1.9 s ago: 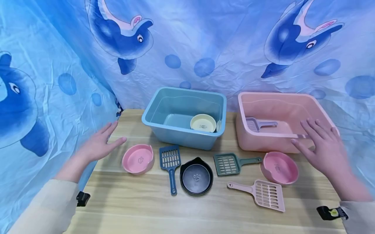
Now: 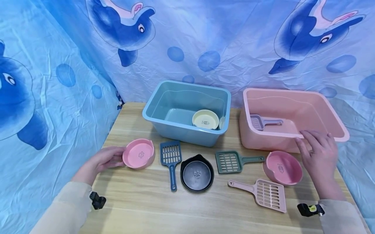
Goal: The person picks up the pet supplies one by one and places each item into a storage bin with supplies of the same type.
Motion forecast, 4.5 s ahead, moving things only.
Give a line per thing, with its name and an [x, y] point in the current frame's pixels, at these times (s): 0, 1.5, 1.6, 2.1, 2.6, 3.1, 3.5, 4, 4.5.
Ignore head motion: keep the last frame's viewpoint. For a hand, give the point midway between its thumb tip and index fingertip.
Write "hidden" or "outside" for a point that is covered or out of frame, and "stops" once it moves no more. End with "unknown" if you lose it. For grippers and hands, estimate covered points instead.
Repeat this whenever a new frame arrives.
pink pet bowl with paw print: [139, 154] [132, 149] [131, 147] [130, 137] [142, 118] [166, 101] [175, 108] [176, 116] [177, 118]
left hand: [121, 151] [116, 140] [115, 137] [119, 122] [137, 102] [163, 84] [174, 95] [176, 106] [179, 111]

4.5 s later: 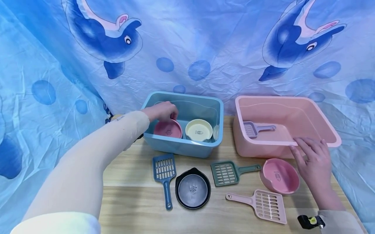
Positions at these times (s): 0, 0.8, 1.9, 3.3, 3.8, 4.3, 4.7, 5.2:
black cat-ear pet bowl: [193, 189] [193, 189] [193, 189] [193, 189] [193, 188] [193, 187] [194, 188] [191, 179]
left hand: [170, 122] [169, 116] [143, 142] [186, 171] [185, 174] [185, 173] [189, 172] [190, 165]

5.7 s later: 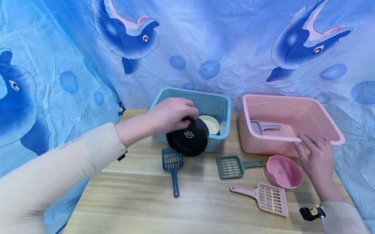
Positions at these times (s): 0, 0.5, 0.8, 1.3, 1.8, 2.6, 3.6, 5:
black cat-ear pet bowl: [188, 136] [183, 107] [181, 113] [176, 119] [176, 121] [176, 117] stops
left hand: [187, 121] [182, 91] [181, 97] [176, 106] [177, 108] [174, 104] [156, 125] [158, 125]
right hand: [297, 140] [297, 140] [296, 140] [296, 141] [296, 140] [296, 141] [297, 143] [301, 165]

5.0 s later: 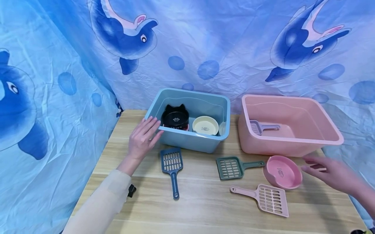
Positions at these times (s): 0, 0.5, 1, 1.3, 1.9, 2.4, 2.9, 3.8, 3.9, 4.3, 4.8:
pink pet bowl with fish print: [283, 172] [283, 172] [283, 172] [283, 172] [282, 172] [281, 172] [282, 172] [292, 177] [291, 177] [278, 169] [250, 146]
right hand: [301, 165] [303, 168] [298, 171] [295, 174] [294, 174] [293, 172] [296, 170] [299, 166] [296, 165] [287, 158] [254, 130]

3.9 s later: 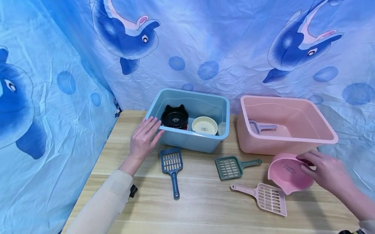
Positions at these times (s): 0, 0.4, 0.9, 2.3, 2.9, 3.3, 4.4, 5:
pink pet bowl with fish print: [290, 174] [279, 164] [253, 141] [204, 120] [204, 122] stops
right hand: [295, 162] [286, 155] [256, 126] [201, 107] [202, 108] [199, 113] [246, 115] [253, 130]

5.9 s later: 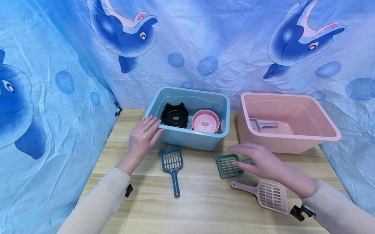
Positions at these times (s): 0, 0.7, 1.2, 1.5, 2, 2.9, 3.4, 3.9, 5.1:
dark blue litter scoop: [172, 165] [172, 165] [172, 165] [172, 165] [172, 165] [172, 164] [173, 165] [180, 165] [217, 138]
right hand: [228, 158] [197, 172] [181, 177] [176, 177] [176, 177] [170, 181] [171, 181] [180, 183] [240, 152]

